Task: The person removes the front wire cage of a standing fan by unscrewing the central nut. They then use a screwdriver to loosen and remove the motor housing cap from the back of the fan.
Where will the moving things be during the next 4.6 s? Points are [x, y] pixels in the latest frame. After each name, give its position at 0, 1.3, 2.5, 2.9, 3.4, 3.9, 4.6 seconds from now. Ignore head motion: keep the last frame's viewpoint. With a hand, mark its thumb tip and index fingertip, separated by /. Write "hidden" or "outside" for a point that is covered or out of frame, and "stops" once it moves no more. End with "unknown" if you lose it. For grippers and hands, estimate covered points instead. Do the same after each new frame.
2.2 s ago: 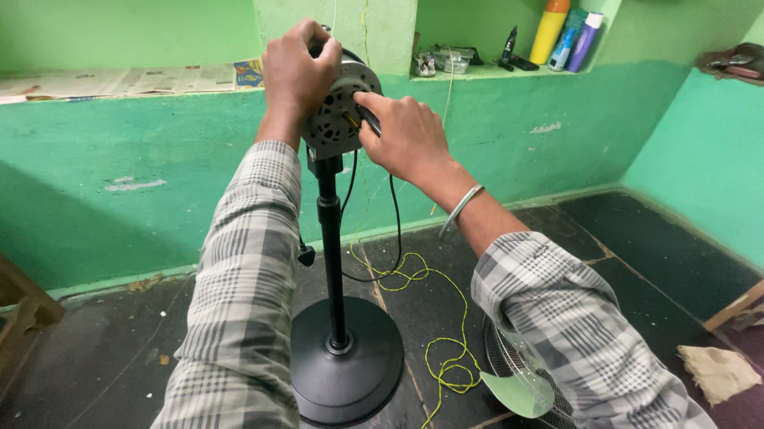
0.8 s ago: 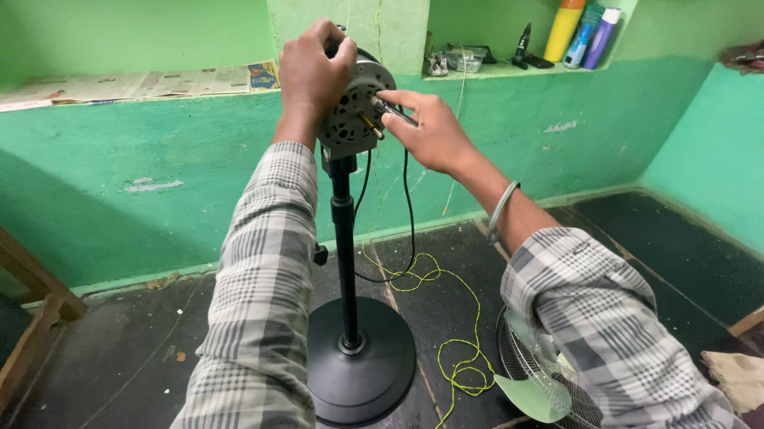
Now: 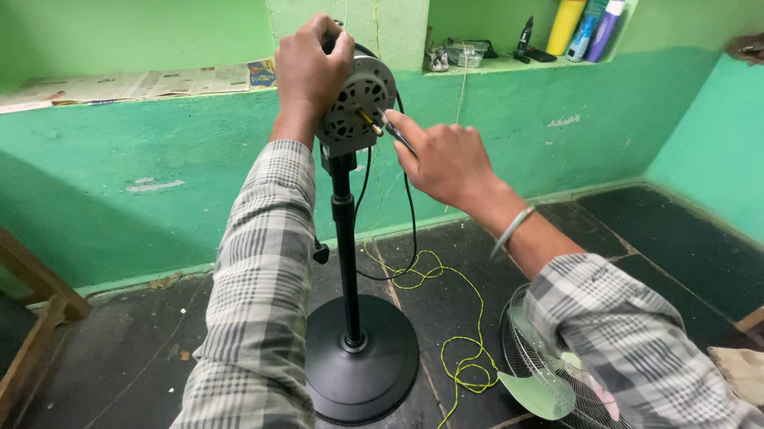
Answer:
black-handled screwdriver: [399, 136] [392, 116] stops
right hand: [399, 144]/[391, 109] [388, 118]/[378, 96] [388, 118]/[376, 92] [389, 117]/[377, 91] [387, 117]/[378, 92] [385, 119]/[380, 92] [394, 117]/[383, 92]

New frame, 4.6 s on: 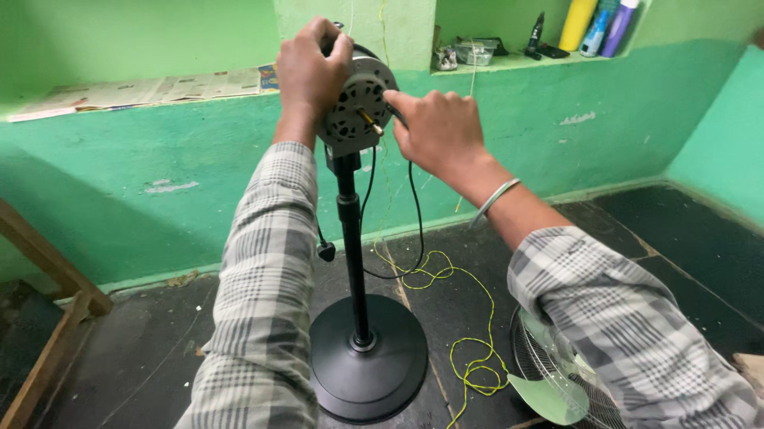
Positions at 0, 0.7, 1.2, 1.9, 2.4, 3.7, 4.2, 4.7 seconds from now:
black-handled screwdriver: [398, 116] [411, 141] [404, 128] [405, 119] [410, 119] [399, 114] [374, 112] [392, 128]
left hand: [345, 36]/[338, 38] [347, 36]/[340, 37] [347, 39]/[343, 40] [352, 40]/[348, 39] [357, 33]/[349, 26] [331, 94]/[348, 38] [324, 90]/[345, 45] [334, 80]/[348, 48]
right hand: [398, 119]/[387, 94] [403, 144]/[396, 123] [395, 130]/[392, 105] [398, 126]/[392, 102] [400, 124]/[396, 98] [391, 125]/[383, 103] [380, 121]/[378, 114] [381, 133]/[375, 110]

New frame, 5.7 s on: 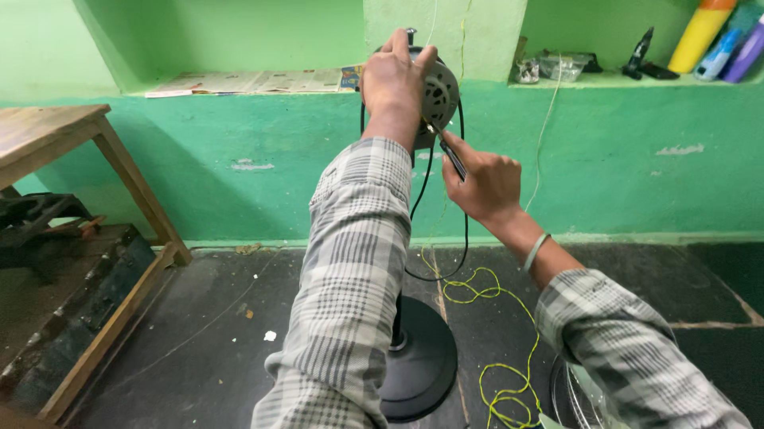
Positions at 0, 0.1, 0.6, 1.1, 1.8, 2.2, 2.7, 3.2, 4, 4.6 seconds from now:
black-handled screwdriver: [454, 158] [453, 157] [453, 146] [447, 131] [457, 125] [447, 133] [453, 133] stops
left hand: [404, 87]/[419, 56] [400, 93]/[418, 55] [401, 93]/[419, 56] [398, 98]/[421, 51] [401, 87]/[433, 43] [400, 96]/[429, 43] [401, 100]/[426, 48] [406, 107]/[427, 46] [406, 103]/[430, 43] [407, 111]/[430, 42]
right hand: [445, 160]/[443, 132] [446, 155]/[444, 130] [446, 151]/[445, 127] [444, 136]/[440, 117] [449, 134]/[448, 118] [448, 140]/[445, 124] [447, 130]/[454, 130] [451, 126]/[459, 146] [459, 125]/[451, 149] [449, 131]/[455, 143]

